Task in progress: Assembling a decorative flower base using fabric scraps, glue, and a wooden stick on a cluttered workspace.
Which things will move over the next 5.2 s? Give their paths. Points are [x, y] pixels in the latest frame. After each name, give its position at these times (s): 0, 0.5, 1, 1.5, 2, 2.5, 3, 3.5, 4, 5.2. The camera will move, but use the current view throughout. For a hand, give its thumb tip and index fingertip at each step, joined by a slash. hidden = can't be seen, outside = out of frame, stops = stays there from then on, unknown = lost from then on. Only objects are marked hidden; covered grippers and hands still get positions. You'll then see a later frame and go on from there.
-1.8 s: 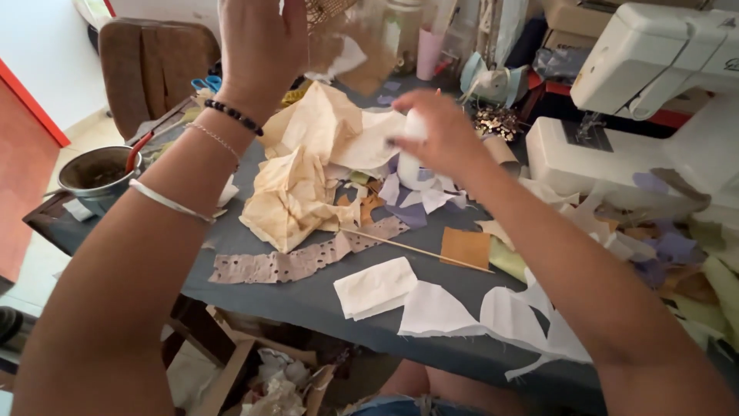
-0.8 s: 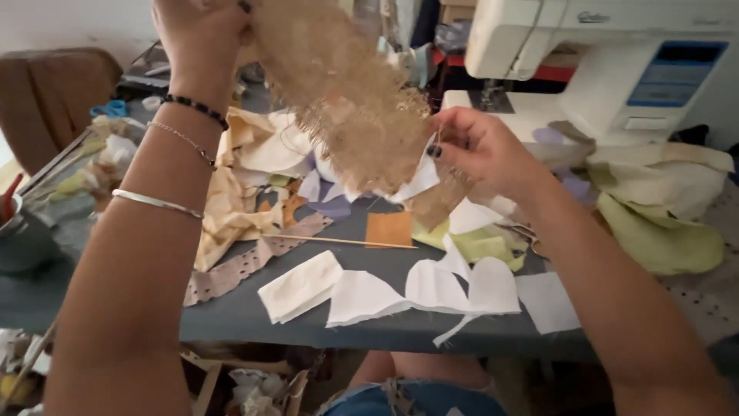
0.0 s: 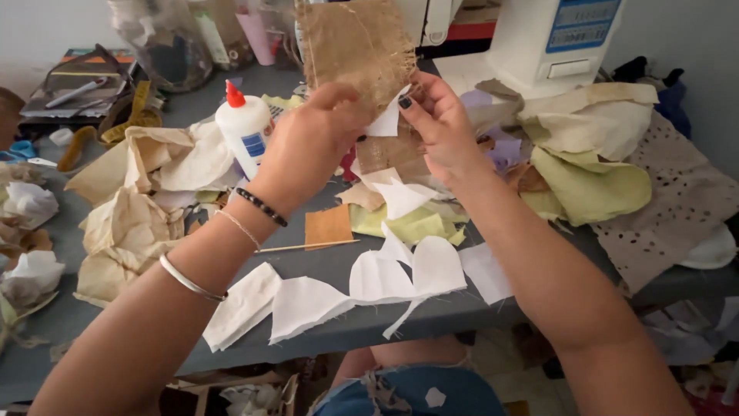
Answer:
large frayed burlap piece: [360, 69] [361, 88] [369, 97] [368, 131] [371, 145] [314, 103] [315, 138] [284, 121] [274, 120] [281, 146]
small white fabric scrap: [387, 118] [284, 95] hidden hidden hidden hidden hidden hidden hidden hidden
metal scissors: [459, 210] [459, 210] [459, 210] [459, 210] [459, 210] [459, 210] [459, 210] [461, 204] [469, 182] [398, 214]
left hand: [347, 136]/[368, 112] [257, 106]/[264, 96] [30, 131]/[23, 120] [323, 151]/[321, 105] [335, 151]/[355, 123] [304, 156]/[333, 108] [295, 175]/[314, 151] [313, 181]/[308, 135] [300, 178]/[312, 144] [307, 210]/[332, 180]
right hand: [401, 106]/[407, 79] [406, 104]/[410, 81] [417, 97]/[420, 77] [390, 115]/[396, 85] [389, 124]/[405, 72] [431, 64]/[438, 41] [496, 212]/[482, 200] [488, 222]/[473, 190] [508, 194]/[498, 180] [435, 256]/[455, 221]

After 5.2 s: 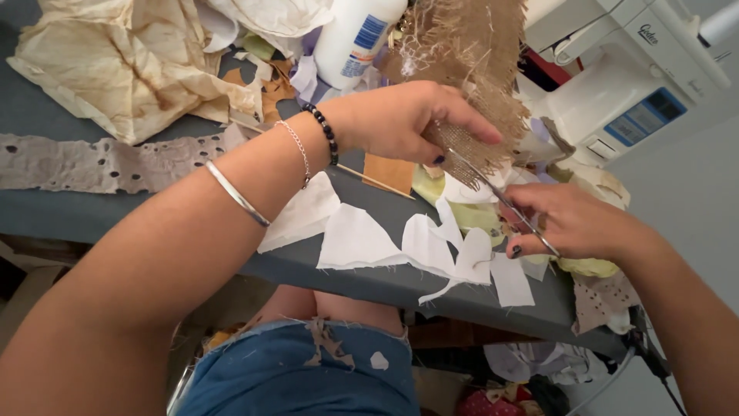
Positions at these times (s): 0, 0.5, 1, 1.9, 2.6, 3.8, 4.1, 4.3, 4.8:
large frayed burlap piece: [468, 69] [461, 68] [457, 71] [453, 67] [458, 62] outside [539, 28] stops
metal scissors: [506, 202] [499, 204] [497, 206] [508, 214] [484, 199] [547, 232] [547, 232] [547, 232] hidden
left hand: [437, 151]/[498, 140] [432, 155]/[499, 143] [429, 168]/[495, 144] [433, 174]/[504, 147] [428, 171]/[501, 150] [496, 50]/[498, 36] [447, 96]/[489, 54] [474, 85]/[497, 85] [487, 109]/[494, 111]
right hand: [503, 252]/[523, 229] [497, 258]/[523, 237] [502, 261]/[523, 240] [516, 267]/[531, 246] [487, 254]/[514, 230] [568, 124]/[565, 116] [554, 81]/[557, 75] [541, 108]/[549, 77] [502, 123]/[502, 109]

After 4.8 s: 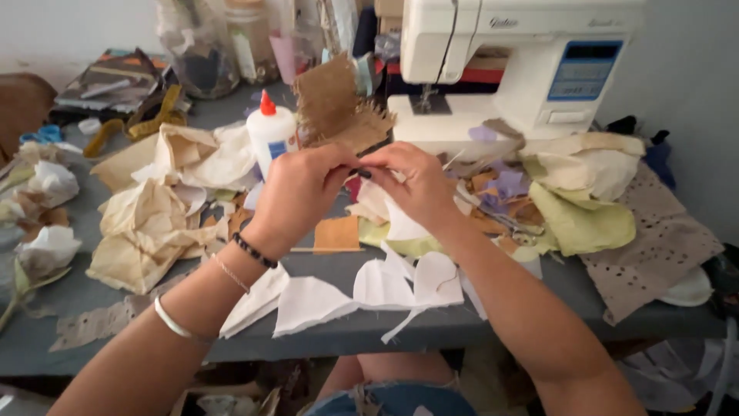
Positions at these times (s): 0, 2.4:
small burlap strip: [360, 172] [336, 213]
folded white cloth: [256, 298] [270, 282]
left hand: [348, 168]/[355, 166] [273, 314]/[279, 299]
right hand: [365, 171]/[358, 162] [346, 213]/[336, 206]

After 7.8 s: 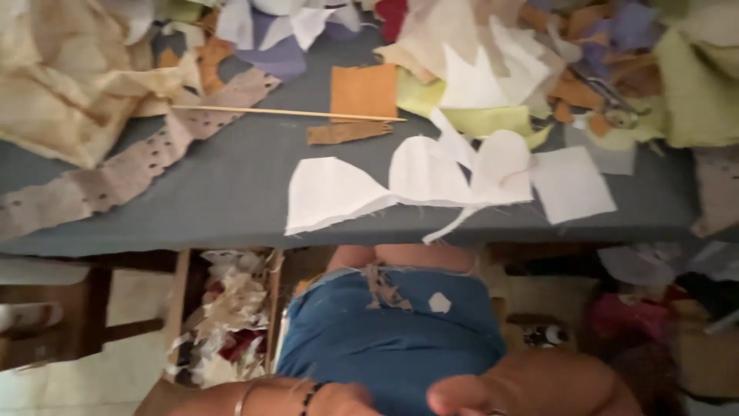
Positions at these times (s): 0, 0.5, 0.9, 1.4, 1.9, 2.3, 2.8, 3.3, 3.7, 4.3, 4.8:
small burlap strip: [349, 133] [349, 133] [349, 133] [363, 63] outside outside outside outside outside outside outside
thin wooden stick: [289, 113] [289, 113] [289, 113] [289, 113] [301, 89] outside outside outside outside outside outside

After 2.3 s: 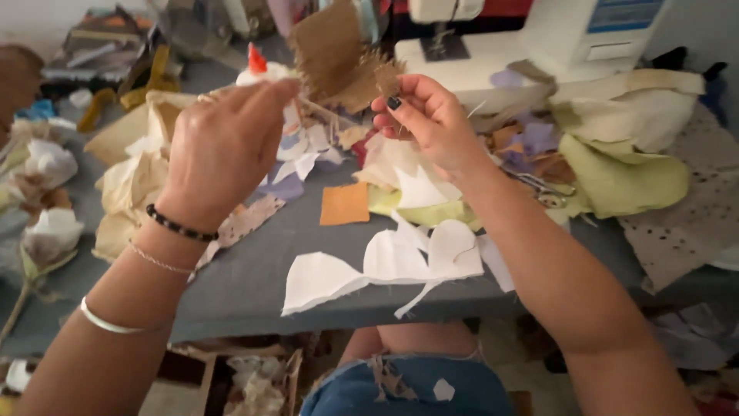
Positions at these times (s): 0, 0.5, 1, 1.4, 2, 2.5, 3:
small burlap strip: [389, 90] [386, 86] [380, 106] [392, 116] [383, 145] [385, 146] [394, 149]
thin wooden stick: [318, 110] [375, 78] [355, 111] [301, 139] [287, 160] [292, 154] [294, 130]
left hand: [278, 115]/[295, 101] [356, 95]/[380, 74] [335, 122]/[355, 92] [342, 130]/[366, 98] [353, 130]/[366, 118] [356, 129]/[366, 112] [362, 129]/[377, 120]
right hand: [392, 101]/[387, 88] [408, 91]/[407, 68] [384, 121]/[377, 96] [389, 114]/[385, 100] [375, 126]/[381, 114] [391, 120]/[392, 113] [402, 128]/[395, 113]

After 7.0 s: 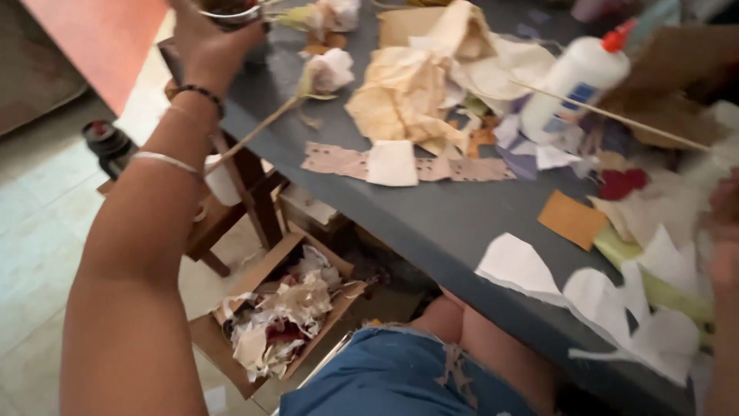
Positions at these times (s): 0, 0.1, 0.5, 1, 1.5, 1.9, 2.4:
small burlap strip: hidden hidden [727, 201] outside outside outside outside
thin wooden stick: hidden [620, 122] [592, 114] [627, 150] [604, 172] outside outside
metal cup with red straw: [229, 14] [236, 9] [343, 50] hidden hidden hidden hidden
left hand: [262, 24]/[224, 0] [261, 24]/outside [571, 100]/[585, 77] outside outside outside outside

